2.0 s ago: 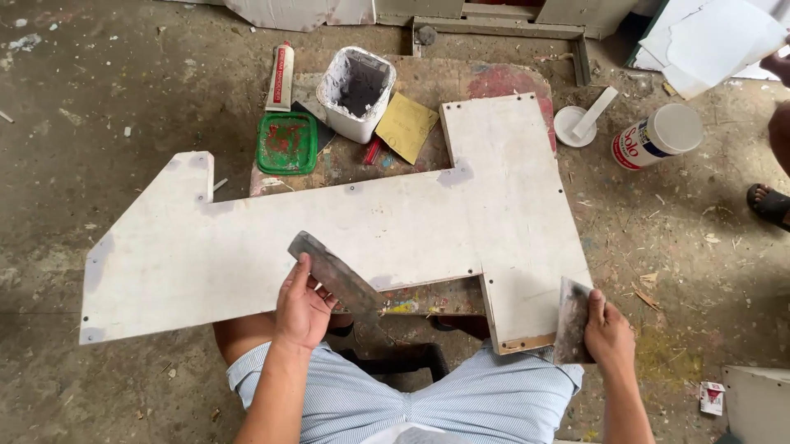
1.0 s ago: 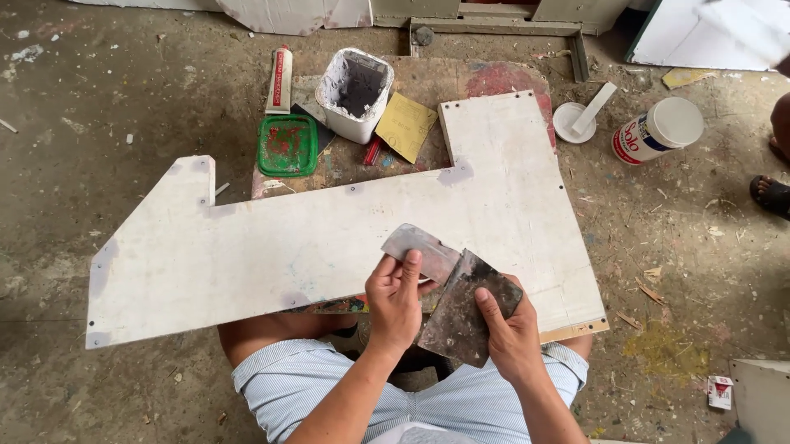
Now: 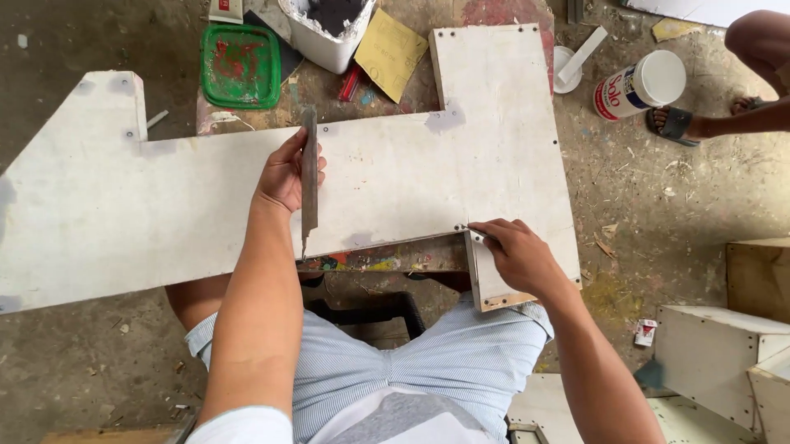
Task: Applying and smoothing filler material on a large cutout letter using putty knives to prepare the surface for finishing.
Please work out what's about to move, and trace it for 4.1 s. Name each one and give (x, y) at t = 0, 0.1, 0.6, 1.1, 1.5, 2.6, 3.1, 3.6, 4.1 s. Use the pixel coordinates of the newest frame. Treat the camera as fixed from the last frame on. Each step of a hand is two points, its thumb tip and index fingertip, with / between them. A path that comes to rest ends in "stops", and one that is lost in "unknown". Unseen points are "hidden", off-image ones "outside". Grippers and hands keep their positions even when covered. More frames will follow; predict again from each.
wide rectangular metal scraper: (484, 237) (478, 234) (465, 251) (477, 266) (505, 215) (508, 233) (472, 259) (482, 258) (495, 208)
right hand: (485, 239)/(472, 226) (481, 236)/(467, 225) (472, 250)/(458, 234) (461, 263)/(449, 238) (496, 239)/(464, 231) (496, 241)/(476, 232) (455, 266)/(447, 240) (463, 264)/(454, 239) (488, 226)/(464, 225)

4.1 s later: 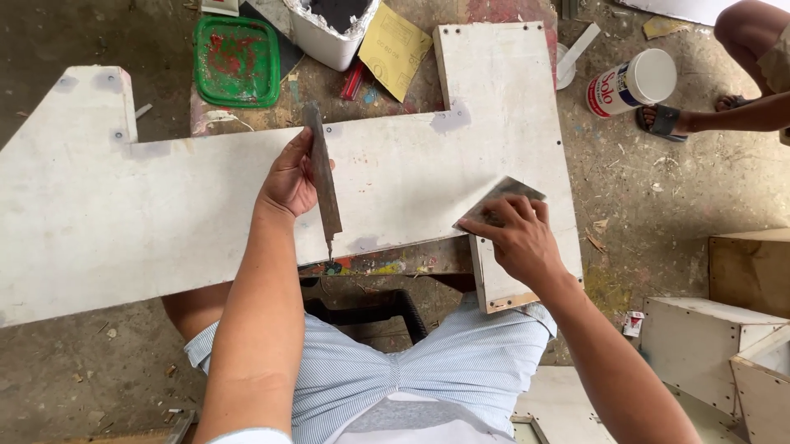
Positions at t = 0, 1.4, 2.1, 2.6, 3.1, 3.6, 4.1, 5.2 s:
narrow metal putty blade: (323, 171) (387, 190) (479, 269) (457, 279) (481, 260) (454, 254) (426, 257) (531, 295)
wide rectangular metal scraper: (501, 211) (506, 278) (535, 243) (511, 276) (528, 288) (515, 304) (518, 273) (573, 177)
left hand: (308, 135)/(316, 140) (362, 160)/(364, 171) (468, 229)/(449, 252) (451, 245)/(430, 260) (475, 219)/(442, 245) (436, 211)/(422, 222) (398, 217)/(396, 233) (523, 268)/(505, 287)
right hand: (494, 229)/(469, 228) (539, 266)/(529, 271) (582, 265)/(550, 222) (519, 280)/(495, 234) (524, 285)/(492, 240) (508, 295)/(471, 246) (553, 255)/(508, 233) (537, 214)/(513, 193)

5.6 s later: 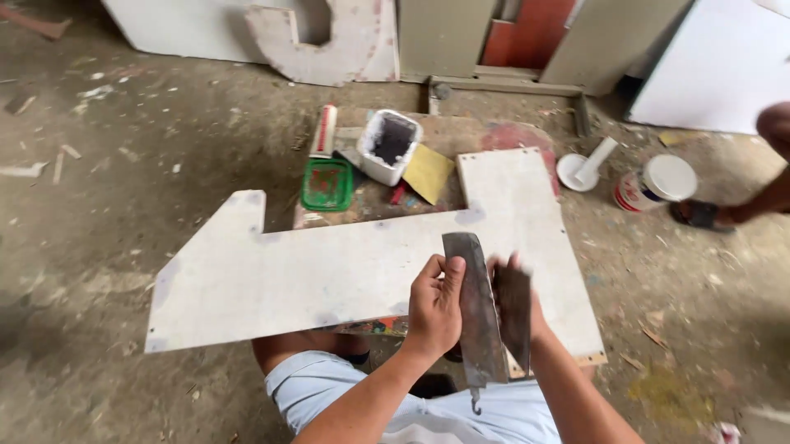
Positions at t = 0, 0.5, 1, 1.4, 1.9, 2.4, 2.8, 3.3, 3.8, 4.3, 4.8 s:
narrow metal putty blade: (476, 308) (466, 306) (413, 265) (395, 274) (459, 285) (433, 312) (427, 331) (423, 342) (450, 321) (450, 301) (442, 309)
wide rectangular metal scraper: (515, 316) (498, 312) (493, 325) (532, 320) (495, 299) (533, 277) (484, 279) (480, 294) (538, 294) (492, 320) (505, 313)
left hand: (456, 265)/(460, 291) (446, 262)/(451, 286) (381, 239)/(395, 252) (390, 266)/(382, 262) (452, 293)/(453, 268) (436, 294)/(453, 293) (449, 298)/(453, 319) (465, 300)/(461, 324) (450, 294)/(456, 319) (442, 292)/(448, 299) (436, 304)/(433, 316)
right hand: (512, 257)/(472, 269) (503, 249)/(474, 271) (507, 277)/(488, 287) (544, 303)/(533, 295) (504, 287)/(505, 293) (543, 262)/(548, 264) (478, 262)/(491, 262) (472, 277)/(486, 274) (543, 276)/(548, 275) (501, 320)/(492, 328) (510, 314)/(499, 304)

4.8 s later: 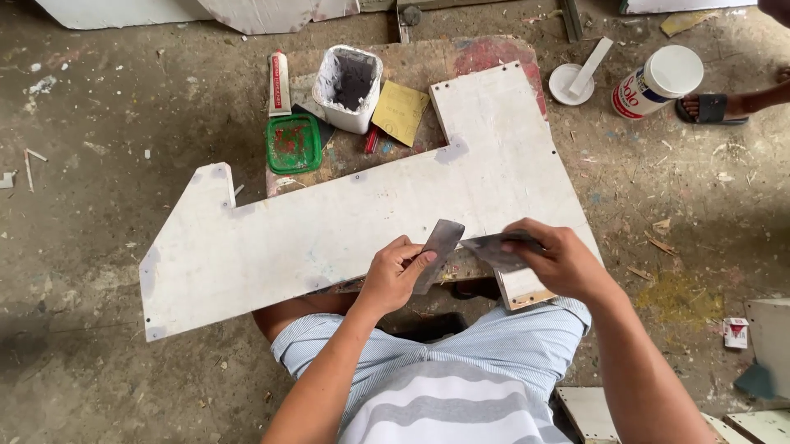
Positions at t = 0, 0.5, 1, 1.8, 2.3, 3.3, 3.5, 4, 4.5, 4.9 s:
narrow metal putty blade: (437, 254) (389, 243) (432, 283) (428, 286) (425, 290) (421, 293) (420, 291) (404, 262) (415, 212) (447, 218)
wide rectangular metal scraper: (502, 250) (464, 292) (475, 297) (466, 284) (462, 284) (458, 285) (457, 285) (509, 256) (498, 260) (500, 265)
left hand: (429, 250)/(429, 262) (386, 234)/(388, 255) (416, 286)/(414, 285) (417, 290)/(410, 296) (413, 293)/(406, 299) (410, 298)/(404, 303) (409, 296)/(401, 303) (388, 251)/(394, 266) (428, 230)/(409, 206) (460, 245)/(452, 236)
right hand: (508, 250)/(496, 241) (468, 294)/(461, 286) (471, 285)/(471, 288) (471, 296)/(462, 291) (469, 299)/(460, 293) (465, 300)/(455, 295) (466, 303)/(455, 299) (517, 234)/(515, 226) (502, 247)/(508, 231) (500, 252)/(510, 242)

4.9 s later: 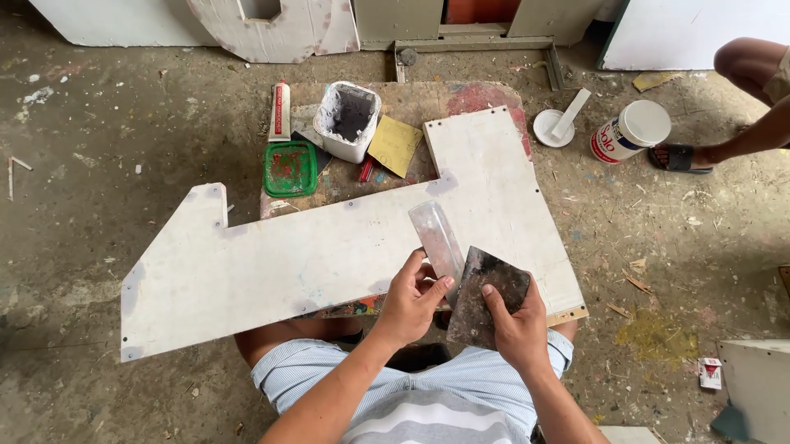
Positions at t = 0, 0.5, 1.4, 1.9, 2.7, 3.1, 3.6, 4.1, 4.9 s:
narrow metal putty blade: (439, 250) (455, 260) (434, 282) (442, 280) (433, 289) (437, 284) (441, 291) (433, 292) (422, 333)
wide rectangular metal scraper: (489, 298) (490, 294) (507, 277) (488, 283) (493, 277) (487, 284) (493, 284) (490, 272) (491, 273)
left hand: (452, 277)/(444, 268) (458, 298)/(457, 264) (437, 298)/(440, 281) (445, 290)/(442, 255) (437, 281)/(443, 258) (452, 290)/(446, 260) (458, 299)/(454, 270) (441, 286)/(442, 264) (455, 294)/(463, 269)
right hand: (490, 286)/(499, 276) (492, 279)/(502, 278) (511, 263)/(519, 263) (492, 265)/(504, 268) (496, 262)/(505, 260) (489, 268)/(498, 265) (494, 268)/(505, 267) (496, 256)/(506, 252) (490, 258)/(501, 253)

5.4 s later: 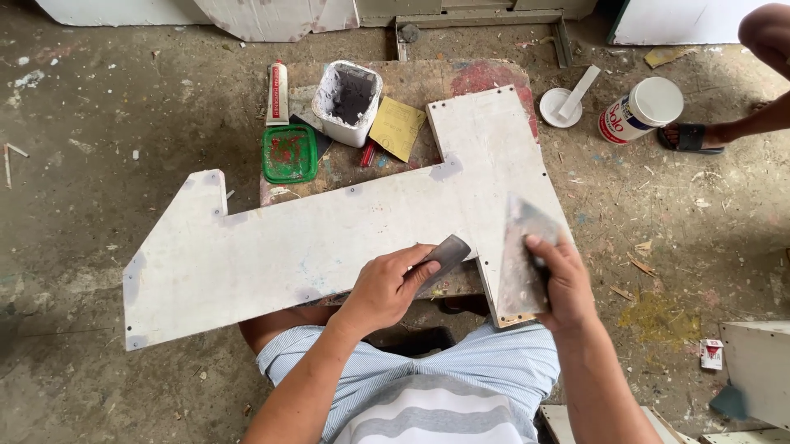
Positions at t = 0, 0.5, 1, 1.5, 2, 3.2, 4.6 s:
narrow metal putty blade: (438, 264) (414, 289) (404, 311) (412, 307) (419, 309) (423, 337) (425, 255)
wide rectangular metal scraper: (528, 257) (527, 247) (477, 297) (492, 238) (500, 236) (458, 272) (472, 264)
left hand: (432, 261)/(441, 254) (424, 263)/(443, 269) (421, 268)/(438, 296) (419, 269)/(429, 298) (425, 268)/(438, 298) (442, 254)/(482, 259) (414, 240)/(418, 266)
right hand: (528, 239)/(530, 230) (526, 230)/(517, 205) (474, 272)/(471, 244) (498, 224)/(513, 220) (504, 223)/(525, 219) (451, 262)/(464, 240) (479, 269)/(488, 243)

